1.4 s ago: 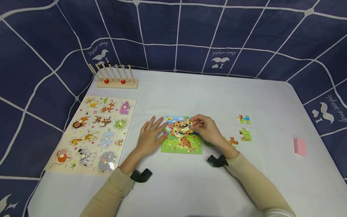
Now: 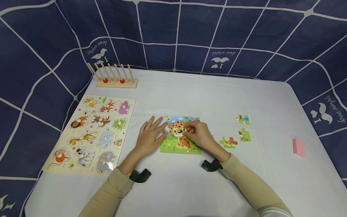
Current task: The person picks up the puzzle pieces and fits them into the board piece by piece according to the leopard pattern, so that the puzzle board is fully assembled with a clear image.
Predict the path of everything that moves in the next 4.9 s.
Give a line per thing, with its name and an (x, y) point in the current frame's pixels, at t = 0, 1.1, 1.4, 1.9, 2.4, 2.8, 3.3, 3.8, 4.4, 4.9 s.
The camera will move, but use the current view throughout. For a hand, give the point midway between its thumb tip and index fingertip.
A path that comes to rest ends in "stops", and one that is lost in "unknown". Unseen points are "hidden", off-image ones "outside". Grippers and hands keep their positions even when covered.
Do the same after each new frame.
right hand: (182, 132) (179, 134) (179, 134) (201, 124) (247, 112) (255, 111) (250, 115) (246, 119) (249, 119) (248, 117)

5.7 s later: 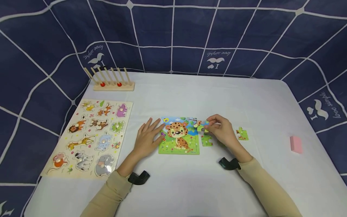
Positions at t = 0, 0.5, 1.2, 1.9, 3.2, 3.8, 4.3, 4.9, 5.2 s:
blue and green puzzle piece: (202, 126) (190, 130) stops
right hand: (205, 125) (191, 131) (190, 133) (190, 134) (226, 130) (219, 134) (211, 141) stops

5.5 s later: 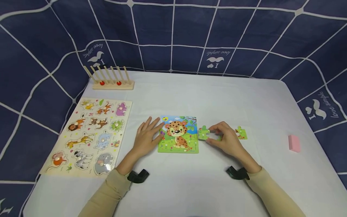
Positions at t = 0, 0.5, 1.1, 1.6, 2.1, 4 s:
green grass puzzle piece: (204, 133) (178, 138) (167, 142) stops
right hand: (207, 137) (180, 140) (170, 145) (169, 146) (169, 146) (234, 132)

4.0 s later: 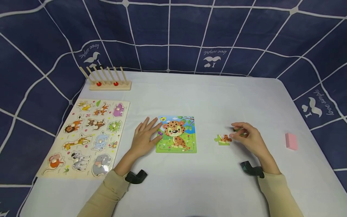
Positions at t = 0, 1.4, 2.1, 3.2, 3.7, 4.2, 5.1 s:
leopard body puzzle piece: (223, 140) (223, 139) (223, 131) (177, 141) stops
right hand: (231, 131) (226, 140) (227, 130) (179, 140) (177, 142) (177, 143) (186, 134)

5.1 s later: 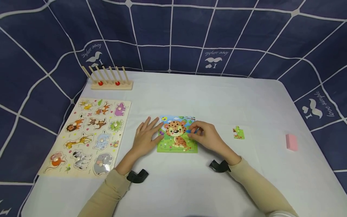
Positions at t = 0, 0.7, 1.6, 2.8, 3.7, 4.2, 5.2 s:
green leopard tail puzzle piece: (239, 133) (239, 133) (238, 132) (239, 132) (240, 133) (234, 131) (190, 140)
right hand: (187, 134) (238, 127) (242, 128) (240, 133) (242, 133) (236, 129) (191, 138)

